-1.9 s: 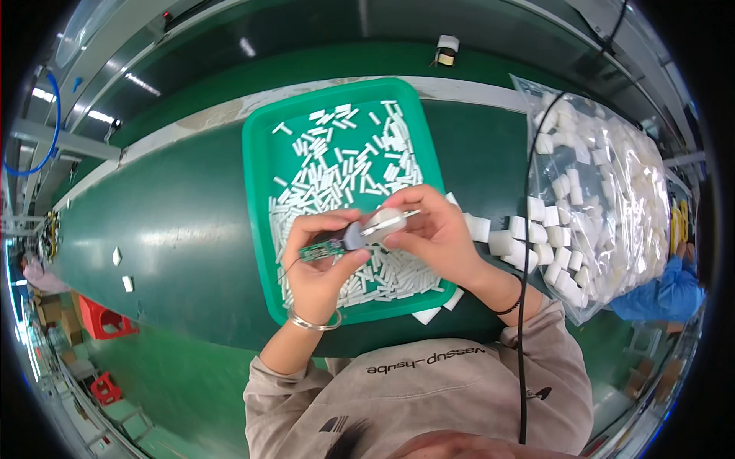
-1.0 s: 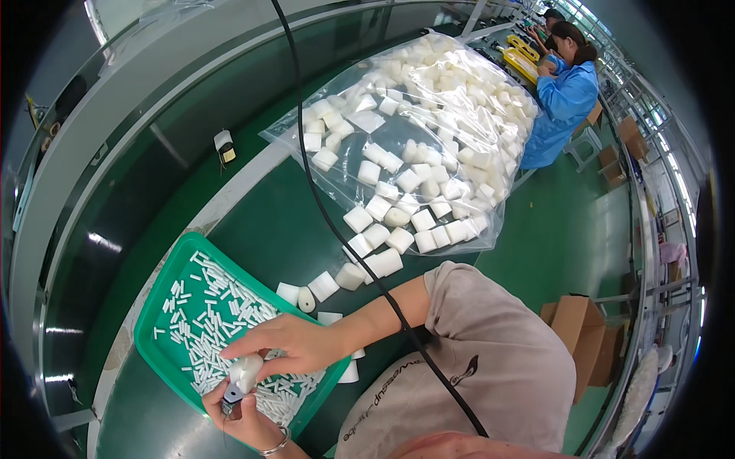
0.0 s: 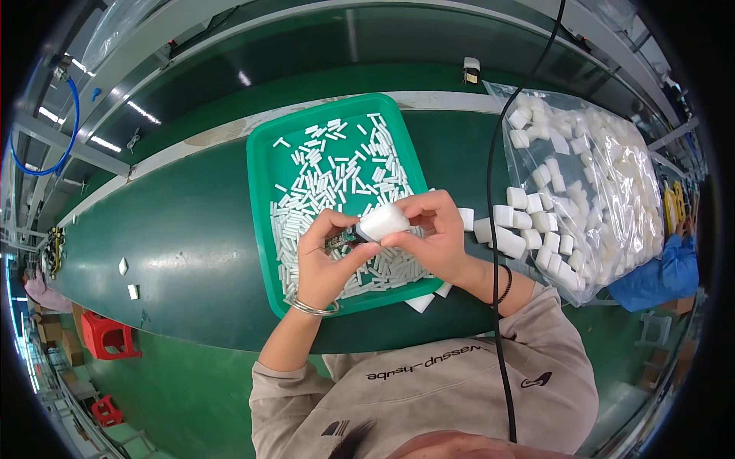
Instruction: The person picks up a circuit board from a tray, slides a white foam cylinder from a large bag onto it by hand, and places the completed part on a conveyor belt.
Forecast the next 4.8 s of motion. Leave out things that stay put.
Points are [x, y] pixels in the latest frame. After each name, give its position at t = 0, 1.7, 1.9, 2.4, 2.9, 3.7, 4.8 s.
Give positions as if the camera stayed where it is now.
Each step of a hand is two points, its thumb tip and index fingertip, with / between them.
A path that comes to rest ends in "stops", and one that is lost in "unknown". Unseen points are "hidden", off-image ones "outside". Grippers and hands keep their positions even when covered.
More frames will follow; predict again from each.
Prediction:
circuit board with grey cap: [348, 236] [375, 130] [268, 80] [252, 74] stops
white foam cylinder: [382, 223] [408, 135] [282, 65] [267, 65] stops
circuit board with grey cap: hidden hidden hidden hidden [162, 126] [173, 117] [328, 176]
left hand: [379, 245]/[357, 223] [334, 150]/[336, 144] [256, 78]/[256, 77] [190, 122]/[169, 110] [183, 127]/[166, 130] [195, 119]/[189, 115] [331, 176]/[326, 151]
right hand: [386, 241]/[405, 208] [409, 181]/[408, 144] [356, 253]/[355, 225] [368, 272]/[365, 265] [370, 255]/[369, 249] [374, 247]/[372, 241] [393, 182]/[385, 174]

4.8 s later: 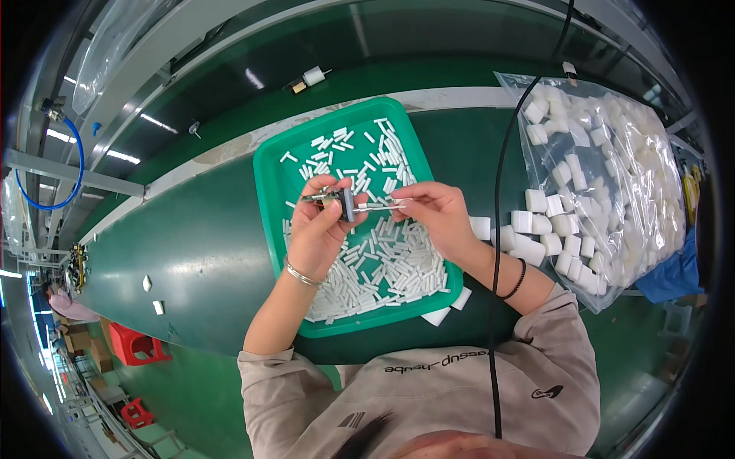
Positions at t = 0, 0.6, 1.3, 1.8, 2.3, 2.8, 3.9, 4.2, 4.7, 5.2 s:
circuit board with grey cap: [333, 202] [331, 206] [328, 209] [349, 231] [306, 203] [314, 208] [350, 254] [321, 234] [325, 230] [336, 238]
white foam cylinder: hidden hidden hidden hidden hidden [457, 228] [367, 219] [367, 217] [372, 225] [372, 233]
small white tube: [394, 205] [393, 204] [394, 212] [385, 225] [339, 192] [355, 198] [417, 254] [385, 222] hidden hidden
left hand: [336, 200]/[330, 174] [334, 204]/[324, 174] [336, 209]/[329, 181] [384, 243]/[376, 207] [340, 196]/[324, 182] [350, 203]/[332, 186] [383, 261]/[365, 229] [364, 238]/[344, 207] [359, 232]/[337, 205] [379, 243]/[360, 215]
right hand: [402, 199]/[394, 191] [406, 202]/[397, 192] [395, 215]/[389, 204] [399, 223]/[395, 212] [399, 215]/[387, 188] [471, 237]/[459, 205] [405, 194]/[388, 176] [391, 221]/[380, 193] [395, 225]/[393, 197] [395, 237]/[405, 213]

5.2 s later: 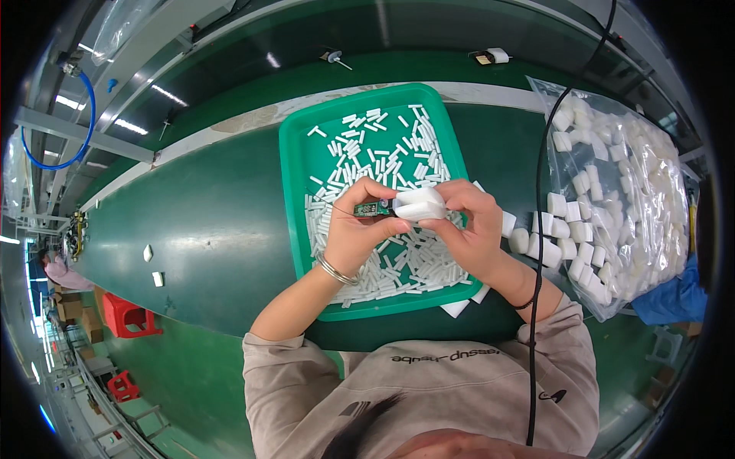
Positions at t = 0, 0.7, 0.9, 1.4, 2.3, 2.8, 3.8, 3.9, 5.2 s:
circuit board with grey cap: [374, 209] [330, 72] [261, 81] [306, 73] stops
white foam cylinder: [419, 205] [360, 74] [280, 79] [322, 63] stops
circuit board with grey cap: [332, 56] [332, 56] [332, 56] [417, 16] [396, 187] [397, 205] [401, 242] [399, 241] [396, 193]
small white tube: hidden hidden hidden hidden hidden [450, 194] [421, 224] [421, 226] hidden
left hand: [408, 223]/[391, 192] [334, 95]/[318, 77] [266, 78]/[239, 82] [362, 59]/[382, 44] [386, 182]/[383, 158] [397, 204]/[407, 177] [412, 217]/[425, 206] [411, 217]/[425, 208] [407, 202]/[396, 166]
right hand: [425, 218]/[441, 194] [433, 195]/[439, 156] [421, 223]/[420, 191] [431, 228]/[422, 213] [439, 208]/[438, 204] [461, 197]/[465, 193] [440, 218]/[436, 211] [439, 220]/[435, 212] [502, 222]/[512, 199]

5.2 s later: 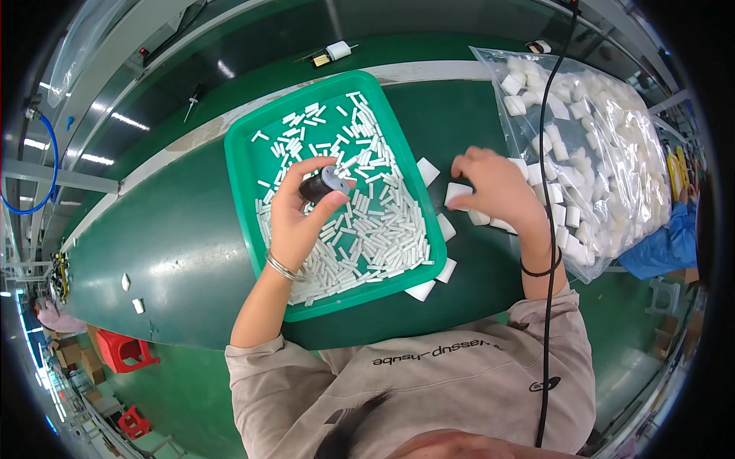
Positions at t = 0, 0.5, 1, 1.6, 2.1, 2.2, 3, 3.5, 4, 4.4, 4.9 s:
circuit board with grey cap: [323, 184] [330, 191] [284, 175] [300, 189] [304, 188] [304, 186] [315, 189] [322, 192] [321, 194] [312, 190] [315, 203]
white foam cylinder: [458, 196] [415, 166] [315, 170] [330, 162] [338, 181] [341, 180] [345, 176] [346, 162] [342, 169] [346, 175] [354, 191]
small white tube: hidden [355, 176] [302, 147] [315, 158] [327, 168] [328, 164] hidden hidden hidden hidden hidden
left hand: [348, 192]/[332, 157] [354, 198]/[340, 168] [307, 170]/[298, 150] [328, 193]/[308, 165] [324, 188]/[314, 164] [327, 192]/[315, 162] [340, 197]/[327, 171] [343, 200]/[326, 175] [316, 182]/[321, 172] [335, 198]/[316, 168] [349, 210]/[324, 187]
right hand: [459, 196]/[466, 171] [414, 157]/[421, 144] [343, 183]/[330, 147] [335, 163]/[346, 150] [344, 196]/[338, 172] [348, 193]/[344, 172] [357, 197]/[368, 161] [360, 184]/[366, 145] [358, 188]/[360, 148] [359, 192]/[358, 151] [360, 213]/[369, 176]

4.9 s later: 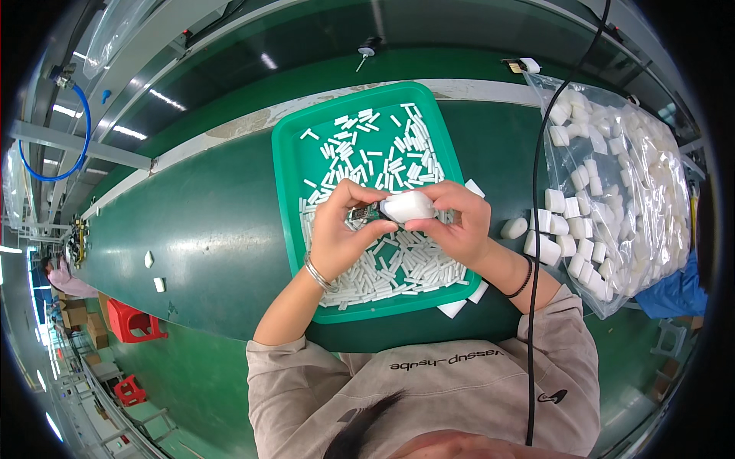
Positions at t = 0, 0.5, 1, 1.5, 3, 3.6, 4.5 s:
circuit board with grey cap: [365, 212] [363, 207] [269, 78] [301, 71] stops
white foam cylinder: [408, 208] [393, 193] [282, 60] [307, 57] stops
circuit board with grey cap: [369, 48] [369, 48] [369, 48] [403, 45] [328, 164] [357, 165] [366, 210]
small white tube: hidden hidden hidden hidden [400, 184] [401, 185] [404, 231]
left hand: [396, 222]/[374, 196] [388, 214]/[371, 167] [255, 78]/[250, 79] [423, 37]/[399, 25] [355, 175]/[321, 125] [386, 178]/[361, 125] [394, 230]/[382, 205]
right hand: [407, 227]/[423, 193] [414, 191]/[420, 173] [376, 258]/[367, 224] [386, 243]/[374, 236] [407, 186]/[402, 180] [413, 190]/[411, 182] [420, 234]/[423, 222]

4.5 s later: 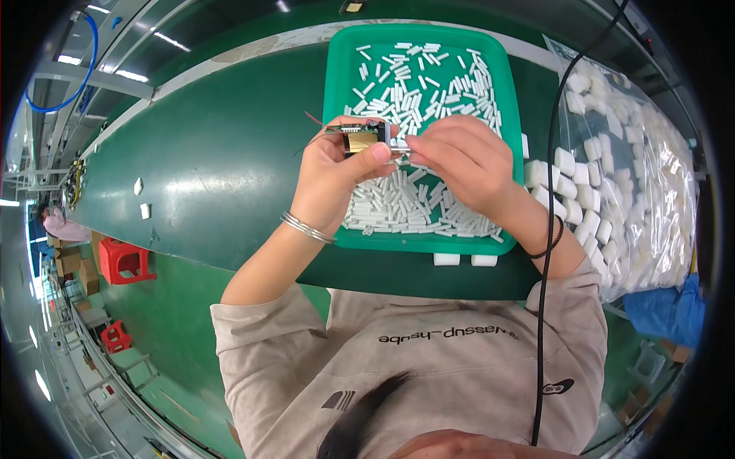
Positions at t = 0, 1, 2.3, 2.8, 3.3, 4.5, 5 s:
circuit board with grey cap: [364, 137] [438, 85] [396, 98] [393, 101] [383, 87] [387, 100] [346, 48]
white foam cylinder: hidden hidden [509, 170] [484, 141] [435, 90] [429, 107] [380, 44]
small white tube: [401, 146] hidden hidden hidden [407, 95] hidden hidden
left hand: [390, 142]/[379, 119] [274, 190]/[270, 187] [383, 93]/[385, 77] [390, 107]/[385, 80] [383, 94]/[376, 72] [414, 114]/[400, 90] [366, 49]/[354, 35]
right hand: [419, 153]/[422, 137] [482, 115]/[468, 111] [513, 185]/[515, 167] [489, 146]/[498, 124] [438, 101]/[444, 72] [437, 112]/[460, 106] [434, 110]/[442, 92]

